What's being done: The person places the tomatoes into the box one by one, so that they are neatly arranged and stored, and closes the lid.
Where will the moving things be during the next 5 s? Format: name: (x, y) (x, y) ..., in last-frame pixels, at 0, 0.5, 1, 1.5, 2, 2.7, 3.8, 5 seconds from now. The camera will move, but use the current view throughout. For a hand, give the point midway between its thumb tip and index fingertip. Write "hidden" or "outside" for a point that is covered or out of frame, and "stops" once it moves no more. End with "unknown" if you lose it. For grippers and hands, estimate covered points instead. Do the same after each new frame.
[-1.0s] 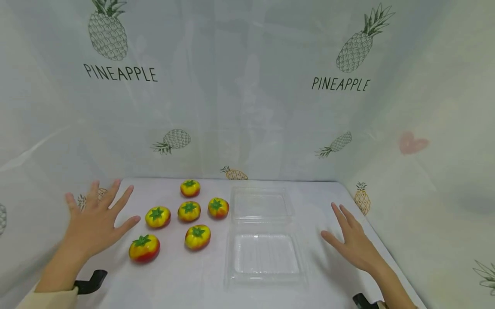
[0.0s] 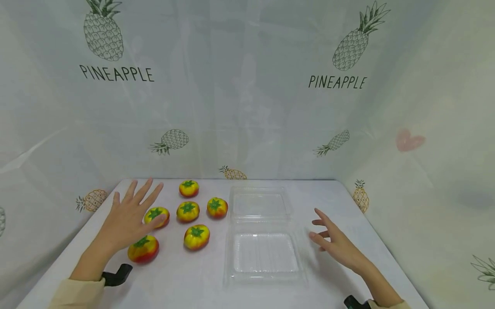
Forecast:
red and yellow tomato: (196, 237) (196, 237) (196, 237) (196, 237) (196, 237) (200, 237) (204, 230) (248, 212)
left hand: (161, 203) (175, 207) (185, 214) (194, 224) (198, 231) (197, 239) (204, 229) (254, 213)
right hand: (314, 223) (308, 234) (306, 239) (303, 239) (302, 238) (302, 238) stops

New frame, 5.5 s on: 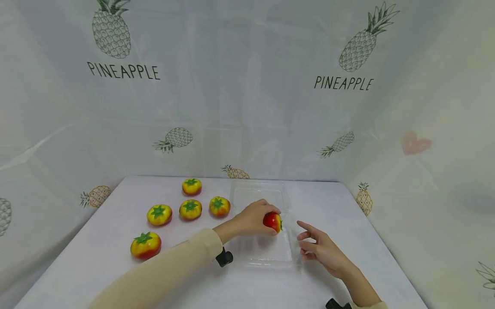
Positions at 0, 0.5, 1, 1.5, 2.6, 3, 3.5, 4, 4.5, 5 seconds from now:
red and yellow tomato: (272, 222) (280, 225) (282, 230) stops
left hand: (280, 227) (288, 229) (289, 233) (289, 232) (290, 232) (286, 229) (261, 216) (195, 213) (150, 230) (146, 241)

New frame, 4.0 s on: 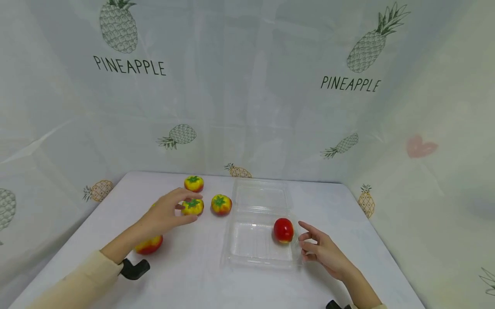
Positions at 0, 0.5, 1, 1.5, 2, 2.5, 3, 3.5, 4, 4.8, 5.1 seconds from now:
red and yellow tomato: (148, 244) (148, 244) (148, 244) (153, 249) (158, 246) (173, 231) (190, 214) (210, 207) (231, 208) (253, 211) (262, 216)
left hand: (198, 211) (153, 226) (148, 237) (151, 249) (155, 244) (172, 231) (192, 216) (213, 209) (235, 211) (259, 216) (267, 220)

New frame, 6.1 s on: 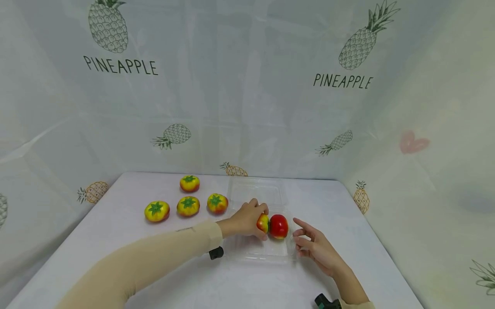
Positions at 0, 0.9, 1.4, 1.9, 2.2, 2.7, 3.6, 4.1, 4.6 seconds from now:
left hand: (268, 230) (268, 228) (268, 228) (268, 227) (267, 227) (261, 222) (221, 197) (216, 201) (219, 202)

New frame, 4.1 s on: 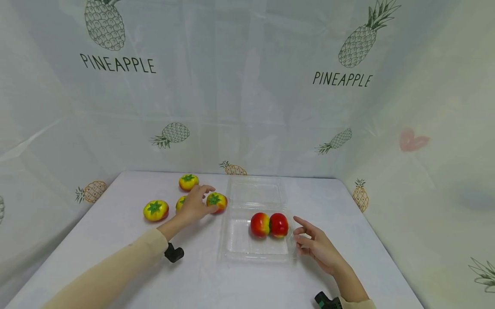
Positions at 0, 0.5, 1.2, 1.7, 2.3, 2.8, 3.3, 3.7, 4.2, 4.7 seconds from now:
red and yellow tomato: (217, 203) (217, 202) (218, 202) (219, 201) (218, 193) (226, 194) (235, 206) (236, 212) (238, 217) (240, 222)
left hand: (215, 200) (218, 201) (219, 201) (220, 200) (220, 192) (229, 192) (238, 208) (242, 215) (245, 222) (246, 226)

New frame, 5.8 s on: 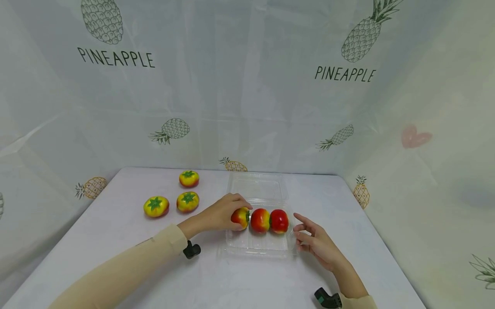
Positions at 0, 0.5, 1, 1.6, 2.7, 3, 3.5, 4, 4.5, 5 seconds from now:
red and yellow tomato: (188, 202) (188, 202) (188, 202) (188, 202) (191, 200) (192, 201) (196, 203) (200, 202) (208, 199) (224, 198)
left hand: (248, 221) (239, 212) (217, 201) (193, 199) (191, 201) (194, 203) (195, 205) (198, 204) (208, 201) (223, 199)

